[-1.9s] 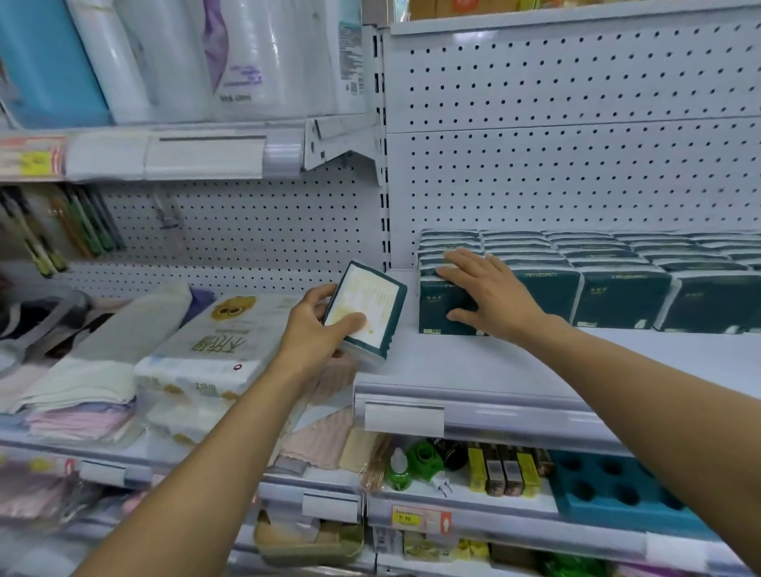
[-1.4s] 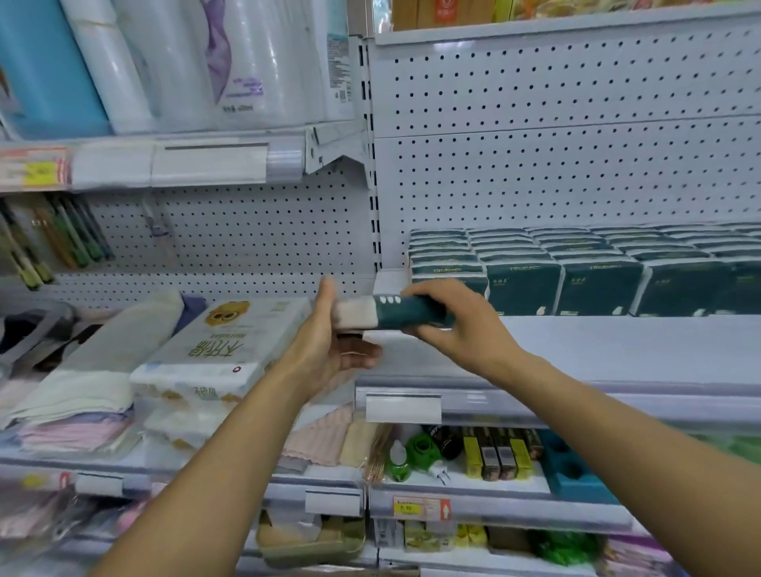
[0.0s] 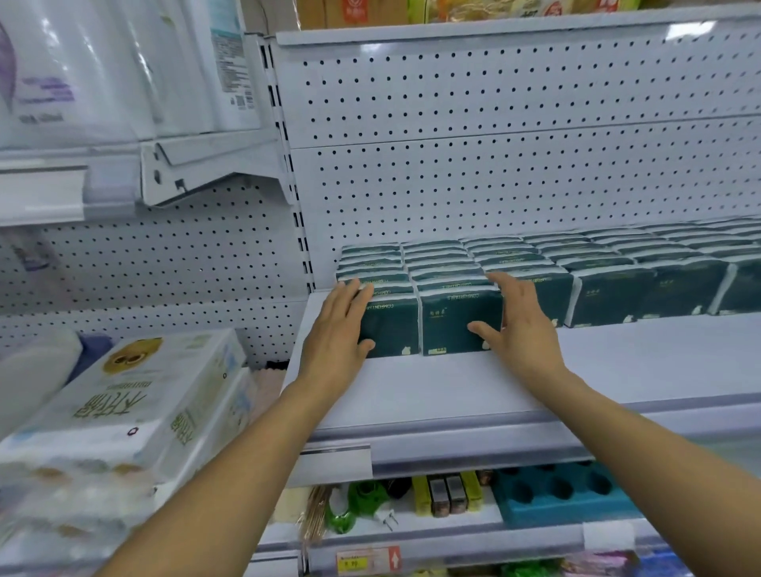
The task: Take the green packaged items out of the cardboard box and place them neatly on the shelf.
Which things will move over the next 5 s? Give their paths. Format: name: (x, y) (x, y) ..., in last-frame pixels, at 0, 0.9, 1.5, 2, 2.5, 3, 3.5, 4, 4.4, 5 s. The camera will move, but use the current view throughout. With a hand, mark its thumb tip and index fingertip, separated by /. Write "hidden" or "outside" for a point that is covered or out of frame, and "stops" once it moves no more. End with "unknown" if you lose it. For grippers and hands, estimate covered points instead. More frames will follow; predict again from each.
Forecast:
left hand: (370, 335)/(366, 279) (377, 329)/(363, 269) outside/(230, 510) outside outside outside outside outside outside outside
right hand: (471, 323)/(488, 280) (444, 325)/(454, 287) outside/(319, 519) outside outside outside outside outside outside outside

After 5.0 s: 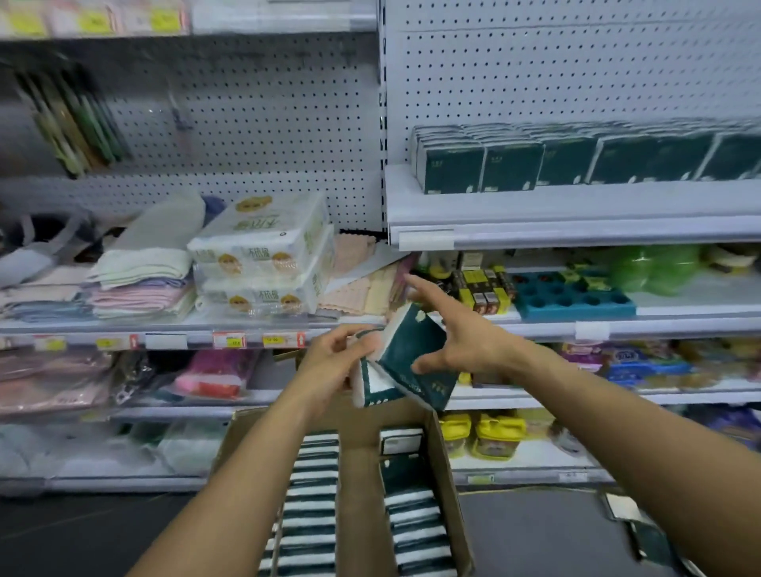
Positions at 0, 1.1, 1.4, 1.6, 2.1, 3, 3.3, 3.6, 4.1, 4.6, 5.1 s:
green tissue pack: (419, 355) (604, 170) (578, 167) (570, 169) stops
green tissue pack: (380, 378) (541, 192) (545, 186) (544, 184) (583, 172) (668, 157) (652, 160) (632, 162) stops
left hand: (380, 337)/(380, 331) (508, 166)/(508, 175) (513, 162)/(511, 172) (513, 160)/(511, 170) (542, 146)/(548, 163) (609, 145)/(598, 124) (570, 170)/(575, 128) (568, 165)/(569, 130) (580, 164)/(576, 124) (554, 236)/(547, 193) (408, 377)/(383, 335)
right hand: (411, 367)/(405, 278) (620, 171)/(631, 173) (595, 169)/(604, 170) (585, 171)/(596, 169) (594, 188)/(591, 161) (672, 161)/(683, 155) (657, 167)/(670, 170) (637, 166)/(653, 168) (656, 153)/(676, 134) (595, 219)/(595, 187) (446, 362)/(439, 318)

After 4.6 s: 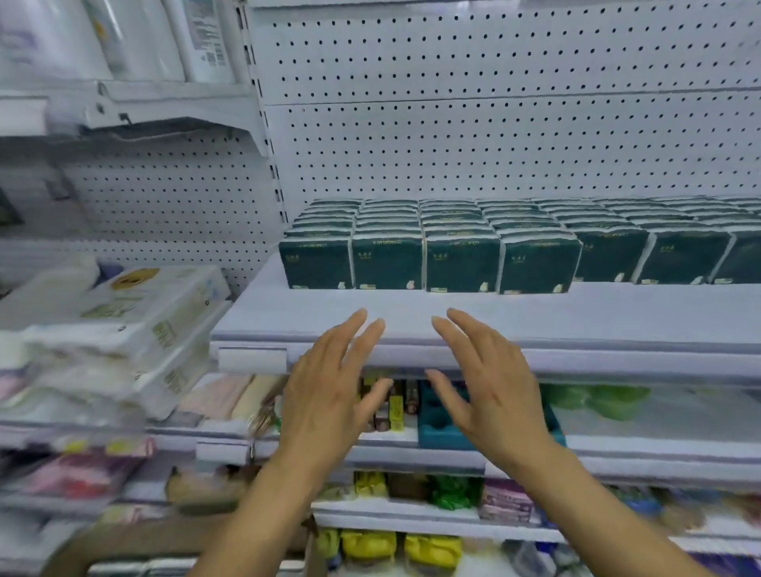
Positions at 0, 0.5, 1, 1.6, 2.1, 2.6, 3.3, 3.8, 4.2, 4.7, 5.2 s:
green tissue pack: hidden outside outside outside outside outside (360, 501) outside outside (643, 285) (611, 264)
green tissue pack: hidden hidden outside outside outside outside (256, 554) (642, 519) (643, 343) (601, 276) (584, 264)
left hand: (387, 381)/(375, 324) outside/(158, 500) outside outside outside outside/(122, 563) (323, 506)/(310, 451) (605, 482)/(569, 409) (627, 340)/(573, 271) (578, 276)/(569, 241) (560, 263)/(554, 234)
right hand: (432, 367)/(439, 320) (218, 558)/(224, 485) outside outside outside outside (390, 571)/(418, 514) outside outside (648, 302)/(645, 252) (623, 278)/(623, 240)

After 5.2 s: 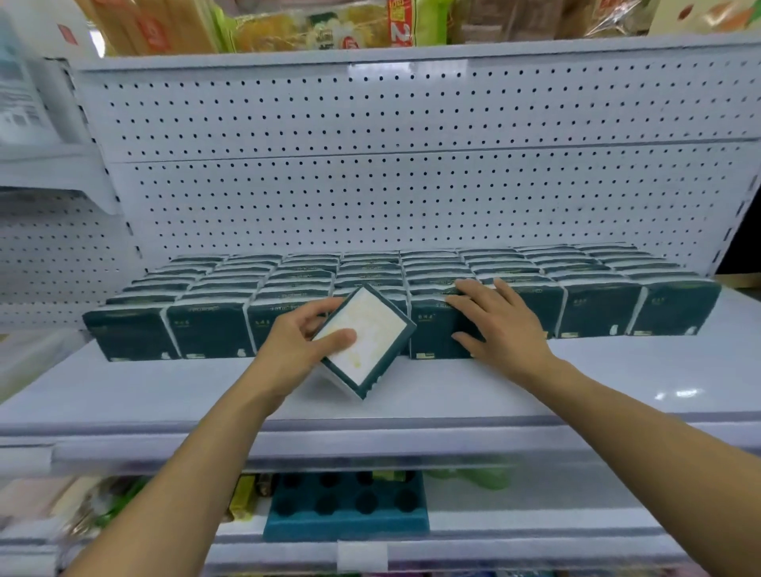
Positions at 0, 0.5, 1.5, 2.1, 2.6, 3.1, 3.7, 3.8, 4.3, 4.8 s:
green tissue pack: (363, 338) (422, 333) (558, 348) (533, 326) (525, 321) stops
left hand: (355, 333)/(350, 302) (401, 304)/(409, 298) (535, 325)/(521, 271) (444, 337)/(458, 279) (450, 328)/(463, 273) (453, 357)/(437, 290) outside/(102, 550) outside outside outside
right hand: (461, 338)/(456, 299) (441, 340)/(427, 299) (560, 348)/(565, 303) (543, 344)/(539, 296) (533, 339)/(524, 293) (522, 333)/(531, 281) outside/(220, 530) outside outside outside

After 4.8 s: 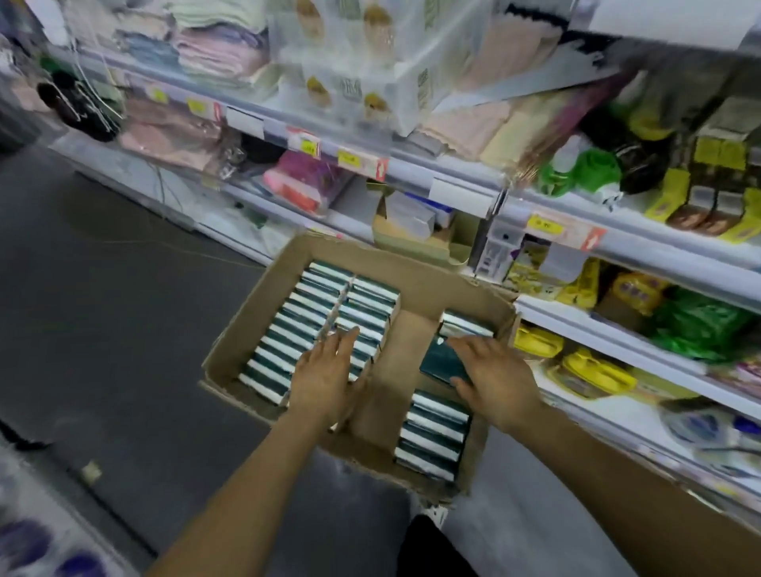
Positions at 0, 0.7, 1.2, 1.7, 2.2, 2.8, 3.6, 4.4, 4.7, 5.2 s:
green tissue pack: (440, 407) (434, 403) (427, 380) (518, 342) outside hidden hidden hidden hidden hidden
green tissue pack: (353, 343) (351, 341) (357, 341) (422, 318) outside hidden hidden hidden hidden hidden
left hand: (368, 370)/(353, 324) (349, 346)/(365, 331) (359, 335)/(364, 328) (409, 283)/(407, 243) outside unknown
right hand: (449, 377)/(449, 337) (446, 409)/(441, 397) (432, 388)/(444, 382) (511, 365)/(531, 346) outside unknown

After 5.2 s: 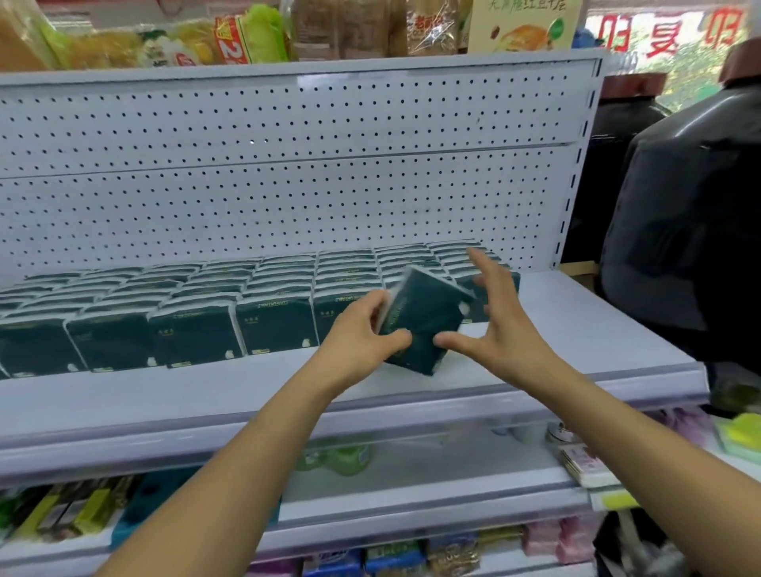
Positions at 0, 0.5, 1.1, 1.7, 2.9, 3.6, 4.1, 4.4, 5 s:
green tissue pack: (422, 319) (515, 327) (493, 303) (507, 301) hidden hidden hidden hidden hidden
left hand: (411, 332)/(407, 314) (431, 311)/(427, 269) (410, 314)/(420, 283) (400, 358)/(387, 299) outside outside outside outside outside
right hand: (436, 337)/(460, 257) (524, 328)/(526, 300) (500, 299)/(503, 274) (465, 341)/(468, 296) outside outside outside outside outside

